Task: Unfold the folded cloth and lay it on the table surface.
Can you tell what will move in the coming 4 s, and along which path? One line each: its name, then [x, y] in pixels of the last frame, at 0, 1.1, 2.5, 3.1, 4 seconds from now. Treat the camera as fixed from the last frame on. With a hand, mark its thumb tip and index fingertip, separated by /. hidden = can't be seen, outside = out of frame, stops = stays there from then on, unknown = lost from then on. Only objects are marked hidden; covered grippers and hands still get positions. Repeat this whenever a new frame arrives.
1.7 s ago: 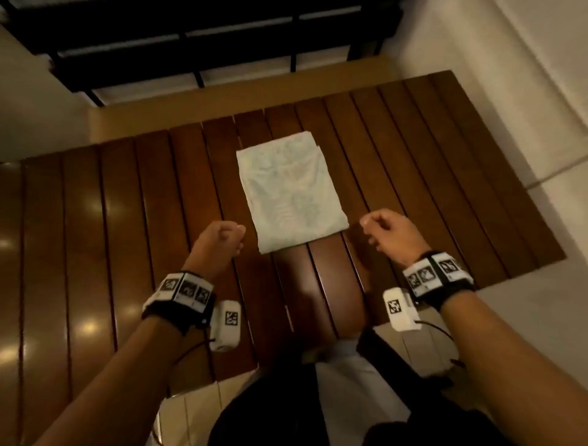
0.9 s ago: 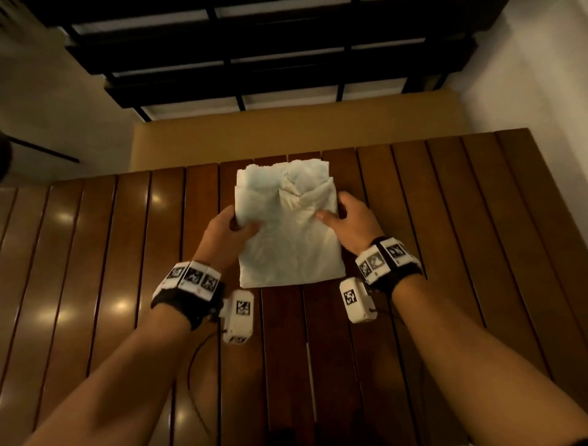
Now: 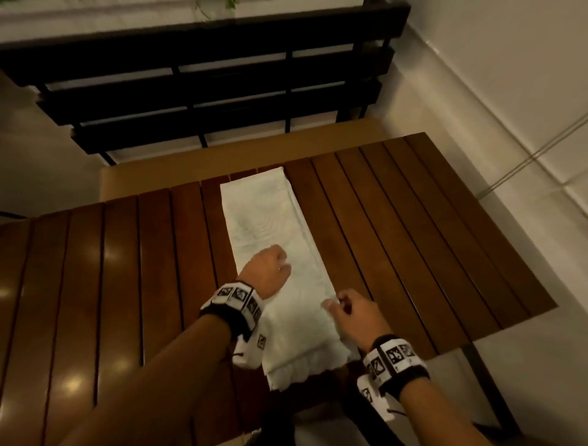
pale blue leaf-patterned tablecloth: [287, 280] [254, 260] [257, 252] [281, 266] [256, 278]
left hand: [289, 265]/[283, 260] [202, 215]/[195, 214] [328, 210]/[316, 204] [275, 285]/[279, 282] [179, 355]/[179, 359]
right hand: [327, 301]/[335, 300] [216, 321]/[232, 318] [347, 268]/[345, 263] [389, 266]/[397, 262] [274, 340]/[278, 338]

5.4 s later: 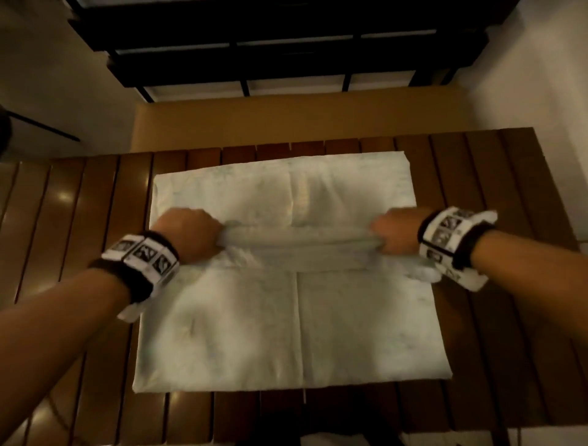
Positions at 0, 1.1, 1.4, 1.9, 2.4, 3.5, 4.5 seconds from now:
pale blue leaf-patterned tablecloth: [292, 271] [277, 226] [277, 246] [277, 256] [269, 269] [295, 290] [281, 313]
left hand: [228, 244]/[214, 240] [210, 122]/[203, 94] [230, 194]/[216, 176] [220, 210]/[214, 187] [216, 226]/[209, 227] outside [161, 406]/[152, 417]
right hand: [376, 250]/[377, 246] [333, 109]/[340, 74] [301, 189]/[318, 160] [317, 201]/[321, 189] [303, 250]/[315, 260] outside [436, 391]/[448, 402]

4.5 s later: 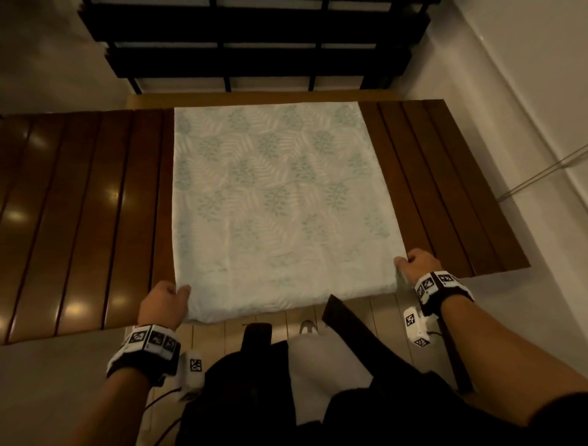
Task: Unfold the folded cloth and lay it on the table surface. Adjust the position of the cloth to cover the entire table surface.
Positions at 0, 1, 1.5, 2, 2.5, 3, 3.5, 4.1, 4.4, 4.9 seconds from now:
pale blue leaf-patterned tablecloth: [283, 207] [279, 199] [274, 193] [278, 193] [294, 183] [294, 183] [271, 197] [225, 187] [168, 185] [52, 169]
left hand: [187, 287]/[178, 298] [176, 204]/[171, 215] [177, 150]/[170, 160] [211, 127]/[191, 121] [353, 159]/[371, 151] [288, 123]/[286, 123] [193, 109]/[190, 112] [52, 145]/[51, 135] outside unknown
right hand: [399, 259]/[407, 265] [381, 198]/[387, 205] [366, 149]/[372, 160] [360, 137]/[367, 140] [362, 152]/[361, 153] [358, 219]/[360, 235] [277, 219]/[281, 242] [147, 229]/[162, 244] [46, 251]/[63, 266] outside

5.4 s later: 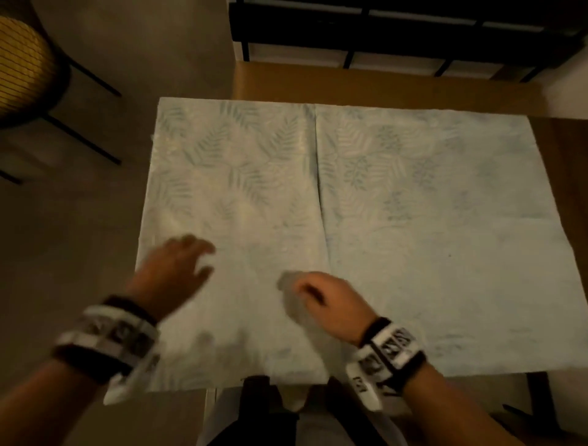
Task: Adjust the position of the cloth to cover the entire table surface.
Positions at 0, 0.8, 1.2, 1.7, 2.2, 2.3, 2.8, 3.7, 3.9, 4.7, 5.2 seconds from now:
pale blue leaf-patterned tablecloth: [354, 235] [391, 257] [362, 231] [326, 227] [328, 228] [328, 228] [338, 260] [299, 259] [294, 262] [316, 265] [307, 233]
left hand: [210, 276]/[212, 261] [230, 393]/[235, 375] [201, 227]/[203, 218] [190, 95]/[189, 97] [164, 173]/[164, 157] [158, 253]/[158, 235] [185, 397]/[185, 391] [127, 360]/[135, 365] [94, 374]/[106, 367] [92, 424]/[92, 435] [99, 276]/[98, 286]
right hand: [298, 297]/[290, 294] [421, 370]/[431, 359] [401, 213]/[405, 219] [392, 113]/[392, 112] [366, 181]/[366, 167] [344, 248]/[343, 238] [335, 420]/[321, 376] [126, 391]/[122, 370] [123, 392]/[122, 368] [120, 371]/[122, 346] [186, 219]/[193, 209]

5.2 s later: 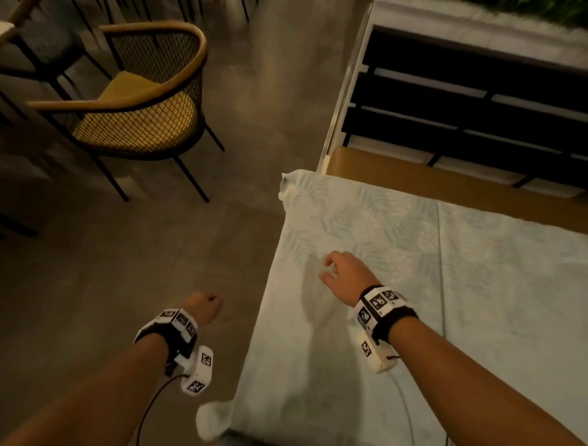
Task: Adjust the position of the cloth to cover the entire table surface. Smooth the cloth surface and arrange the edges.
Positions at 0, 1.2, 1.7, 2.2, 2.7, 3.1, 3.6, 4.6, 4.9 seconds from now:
pale blue leaf-patterned tablecloth: [441, 317] [385, 275] [418, 308] [418, 308] [456, 330] [460, 328] [496, 345] outside outside
left hand: [217, 306]/[217, 314] [270, 188]/[268, 190] [251, 201]/[256, 200] [248, 258]/[249, 254] [461, 293]/[439, 279] [456, 248]/[443, 237] [510, 239]/[476, 225] outside outside
right hand: [321, 275]/[325, 267] [296, 174]/[295, 179] [299, 178]/[302, 167] [437, 329]/[444, 324] [455, 394]/[453, 388] [466, 391]/[464, 389] outside/[560, 393] outside outside

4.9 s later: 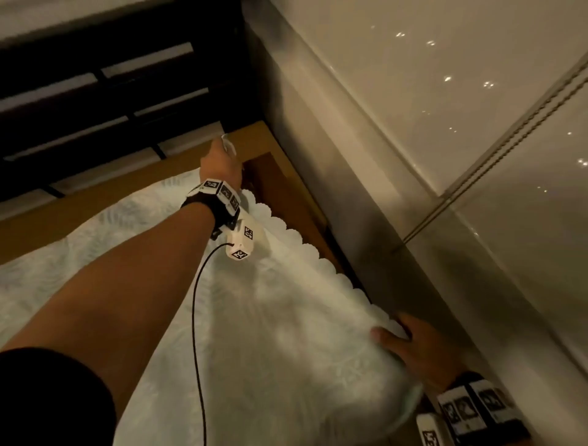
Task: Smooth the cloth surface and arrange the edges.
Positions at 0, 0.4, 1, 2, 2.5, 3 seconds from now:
pale blue leaf-patterned tablecloth: [211, 322] [252, 295] [123, 357] [22, 410] [174, 328] [185, 328]
left hand: [225, 149]/[225, 152] [316, 133]/[313, 127] outside outside [72, 238]/[54, 226] [103, 231]/[93, 222]
right hand: [370, 330]/[377, 324] [458, 291]/[454, 301] [334, 416]/[331, 390] [324, 399]/[344, 397] [239, 176]/[244, 164] [264, 156]/[264, 142]

